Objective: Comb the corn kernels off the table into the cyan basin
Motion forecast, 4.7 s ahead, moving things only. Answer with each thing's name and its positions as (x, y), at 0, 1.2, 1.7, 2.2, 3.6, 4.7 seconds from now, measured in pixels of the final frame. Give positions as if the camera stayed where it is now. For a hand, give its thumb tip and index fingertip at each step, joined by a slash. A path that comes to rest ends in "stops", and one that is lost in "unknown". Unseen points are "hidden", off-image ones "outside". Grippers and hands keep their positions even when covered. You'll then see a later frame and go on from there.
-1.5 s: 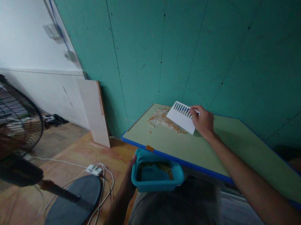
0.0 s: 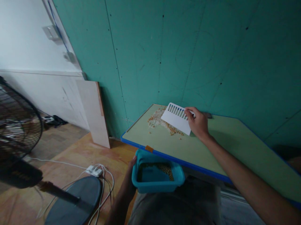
white plastic comb: (177, 118) (170, 121) (170, 119) (170, 119) (168, 121) (167, 124)
corn kernels: (166, 126) (173, 132) (171, 130) (172, 130) (169, 132) (168, 135)
right hand: (186, 110)/(185, 110) (178, 116)/(176, 113) (179, 115)/(178, 114) (179, 115)/(177, 114) (177, 118)/(174, 116) (175, 119)/(173, 118)

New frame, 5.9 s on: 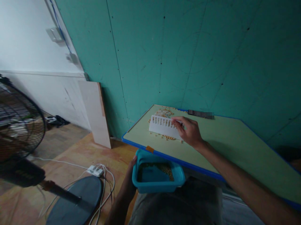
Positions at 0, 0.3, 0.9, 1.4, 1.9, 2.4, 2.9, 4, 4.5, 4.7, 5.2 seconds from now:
corn kernels: (167, 137) (167, 138) (167, 140) (167, 140) (167, 141) (167, 142) (167, 142) (166, 143) stops

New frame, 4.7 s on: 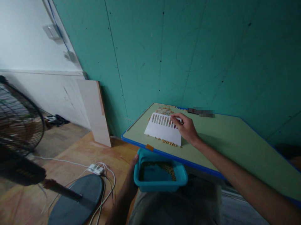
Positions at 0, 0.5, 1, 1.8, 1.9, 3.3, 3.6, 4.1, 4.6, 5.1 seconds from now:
white plastic comb: (164, 129) (163, 129) (164, 130) (164, 130) (164, 130) (163, 132) (163, 132) (163, 133) (162, 136) (161, 137)
corn kernels: (167, 142) (167, 143) (167, 144) (167, 144) (167, 144) (167, 147) (167, 148) (167, 148) (167, 152) (161, 114)
right hand: (171, 117)/(170, 118) (171, 118)/(170, 118) (171, 118)/(170, 119) (171, 118)/(170, 119) (171, 118)/(169, 119) (170, 120)/(169, 121) (170, 120)/(169, 121) (170, 121)/(169, 122) (169, 123)/(169, 124) (169, 124)/(168, 125)

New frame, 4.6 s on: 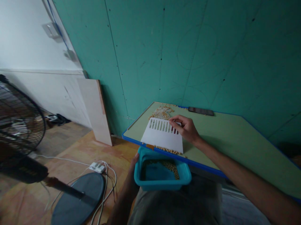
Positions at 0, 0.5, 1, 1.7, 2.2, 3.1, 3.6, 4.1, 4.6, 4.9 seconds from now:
white plastic comb: (163, 134) (162, 136) (170, 133) (168, 136) (180, 110) (165, 124) (169, 118) (179, 112) (183, 113) (196, 106)
cyan plastic basin: (161, 171) (163, 172) (170, 176) (173, 175) (167, 173) (163, 171) (162, 171) (163, 172) stops
corn kernels: (167, 151) (165, 118) stops
left hand: (140, 154)/(146, 150) (141, 153)/(149, 151) (147, 155)/(155, 150) (150, 154)/(156, 148) (144, 155)/(152, 150) (141, 154)/(147, 149) (142, 154)/(147, 151) (143, 154)/(148, 150) (143, 153)/(150, 150) (145, 155)/(152, 154)
right hand: (170, 122)/(169, 123) (170, 123)/(169, 124) (176, 121)/(176, 122) (178, 121)/(177, 122) (189, 102)/(190, 103) (168, 115)/(168, 118) (172, 112)/(171, 112) (184, 105)/(183, 106) (190, 105)/(189, 108) (208, 100)/(206, 104)

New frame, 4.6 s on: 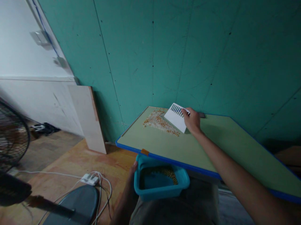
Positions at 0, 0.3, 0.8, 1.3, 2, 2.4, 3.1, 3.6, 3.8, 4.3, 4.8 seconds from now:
white plastic comb: (177, 117) (188, 110) (204, 109) (204, 114) (190, 116) (181, 116) (172, 114) (169, 116) (169, 117) (169, 116) (166, 120)
corn kernels: (160, 122) (160, 122) (160, 122) (160, 122) (160, 122) (160, 122) (160, 122) (161, 124) (161, 125) (161, 126) (161, 129)
right hand: (182, 109)/(182, 112) (199, 103)/(197, 107) (213, 105)/(211, 105) (212, 109)/(211, 108) (195, 107)/(195, 108) (185, 113)/(183, 108) (178, 112)/(178, 112) (176, 113)/(175, 111) (175, 114)/(174, 111) (176, 112)/(175, 110) (172, 115)/(171, 112)

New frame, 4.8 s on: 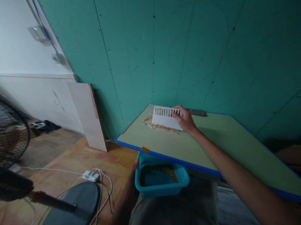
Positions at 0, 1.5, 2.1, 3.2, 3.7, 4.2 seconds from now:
white plastic comb: (166, 118) (165, 121) (162, 122) (157, 125) (155, 126) (155, 128)
cyan plastic basin: (161, 176) (159, 175) (157, 175) stops
corn kernels: (161, 127) (155, 133) (153, 133) (155, 139) (155, 140) (155, 141)
left hand: (140, 160)/(147, 157) (139, 158)/(145, 154) (137, 158)/(146, 154) stops
right hand: (172, 113)/(172, 111) (170, 115)/(170, 113) (168, 117)/(168, 113) (163, 120)/(163, 117) (161, 122)/(161, 119) (160, 123)/(160, 119)

